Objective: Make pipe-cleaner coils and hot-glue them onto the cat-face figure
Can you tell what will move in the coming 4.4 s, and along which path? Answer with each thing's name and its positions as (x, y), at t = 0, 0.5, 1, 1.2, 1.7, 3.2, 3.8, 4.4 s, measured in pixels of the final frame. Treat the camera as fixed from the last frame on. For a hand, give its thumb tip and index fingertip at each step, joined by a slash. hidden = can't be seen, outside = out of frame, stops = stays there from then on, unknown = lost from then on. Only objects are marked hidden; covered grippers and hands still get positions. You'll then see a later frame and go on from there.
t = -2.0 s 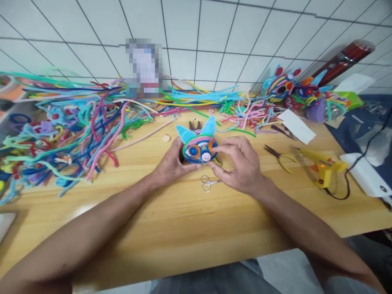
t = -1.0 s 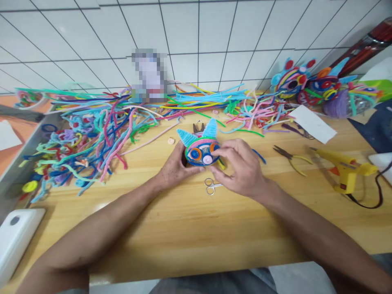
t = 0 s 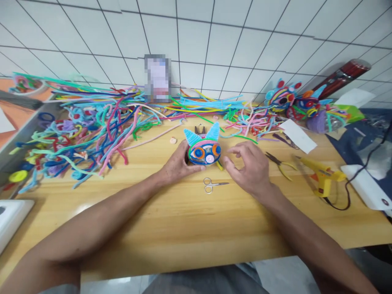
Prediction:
right hand: (225, 157)/(227, 155) (221, 169)/(219, 175) (235, 180)/(236, 180) (226, 160)/(224, 158) (220, 150)/(217, 155) (209, 157)/(218, 138) stops

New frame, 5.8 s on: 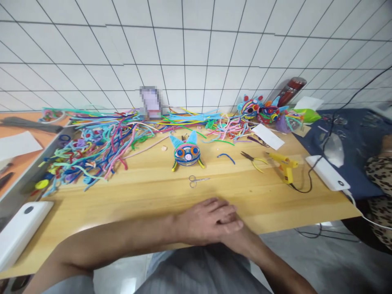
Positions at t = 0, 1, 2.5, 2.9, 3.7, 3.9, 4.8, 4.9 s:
short dark blue pipe cleaner: (227, 156) hidden (206, 182) (212, 183) (225, 160) (226, 157) (232, 146) (232, 146)
left hand: (228, 246)/(241, 224) (217, 217)/(221, 208) (205, 187)/(204, 196) (208, 191)/(206, 192) (210, 196)/(210, 197) (209, 195)/(209, 200) stops
right hand: (208, 222)/(204, 217) (220, 155)/(219, 158) (211, 182)/(210, 184) (210, 186)/(211, 189) (228, 158)/(226, 161) (230, 144)/(227, 138) (240, 127)/(236, 127) (231, 134)/(228, 132)

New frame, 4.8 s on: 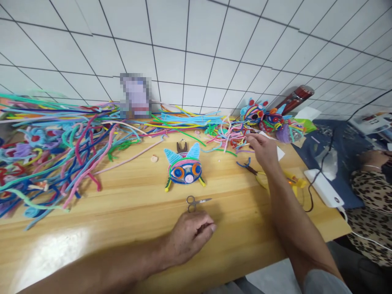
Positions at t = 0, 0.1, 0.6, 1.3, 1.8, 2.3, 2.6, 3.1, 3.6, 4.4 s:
pale pink pipe cleaner: hidden (228, 139) (241, 136) (247, 147) (220, 178) stops
bright pink pipe cleaner: hidden hidden hidden hidden hidden hidden hidden hidden (236, 127) (246, 118)
right hand: (247, 138)/(240, 135) (234, 144)/(230, 140) (251, 137)/(248, 131) (258, 150)/(256, 153) (229, 172)/(226, 170) (240, 138)/(233, 139) (232, 138)/(228, 139) (242, 127)/(239, 128) (243, 117)/(244, 119) (255, 105)/(254, 112)

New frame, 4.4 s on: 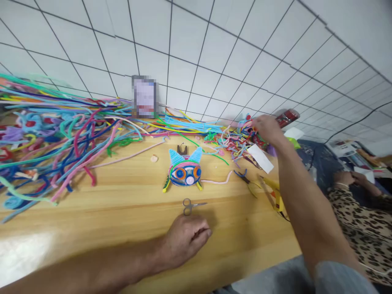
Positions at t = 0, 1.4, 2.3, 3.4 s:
bright pink pipe cleaner: (244, 129) (210, 190) (208, 212) (202, 253)
left hand: (207, 228)/(204, 238) (198, 216)/(188, 223) (187, 270)/(179, 269) (187, 258)/(187, 243)
right hand: (253, 119)/(251, 125) (227, 171)/(227, 173) (230, 189)/(227, 185) (213, 235)/(207, 235)

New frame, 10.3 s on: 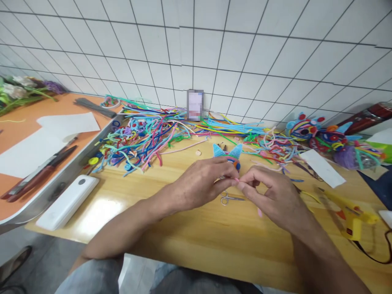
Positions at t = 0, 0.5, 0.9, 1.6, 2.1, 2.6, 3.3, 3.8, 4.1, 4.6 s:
bright pink pipe cleaner: (258, 209) (240, 198) (253, 209) (251, 195) (240, 194) (254, 205) (254, 209) (245, 198) (244, 201) (249, 205)
left hand: (237, 181)/(237, 184) (243, 172)/(240, 178) (236, 184)/(235, 190) (243, 178)/(244, 179) (245, 168)/(239, 174) (238, 177)/(237, 182) (237, 182)/(236, 189) (244, 176)/(239, 180) (239, 183)/(237, 189) (243, 183)/(238, 186)
right hand: (240, 181)/(243, 191) (244, 179)/(245, 188) (240, 185)/(245, 197) (240, 177)/(246, 188) (240, 174)/(244, 187) (238, 181)/(245, 193) (235, 184)/(246, 198) (239, 177)/(245, 190) (236, 183)/(247, 198) (237, 183)/(248, 198)

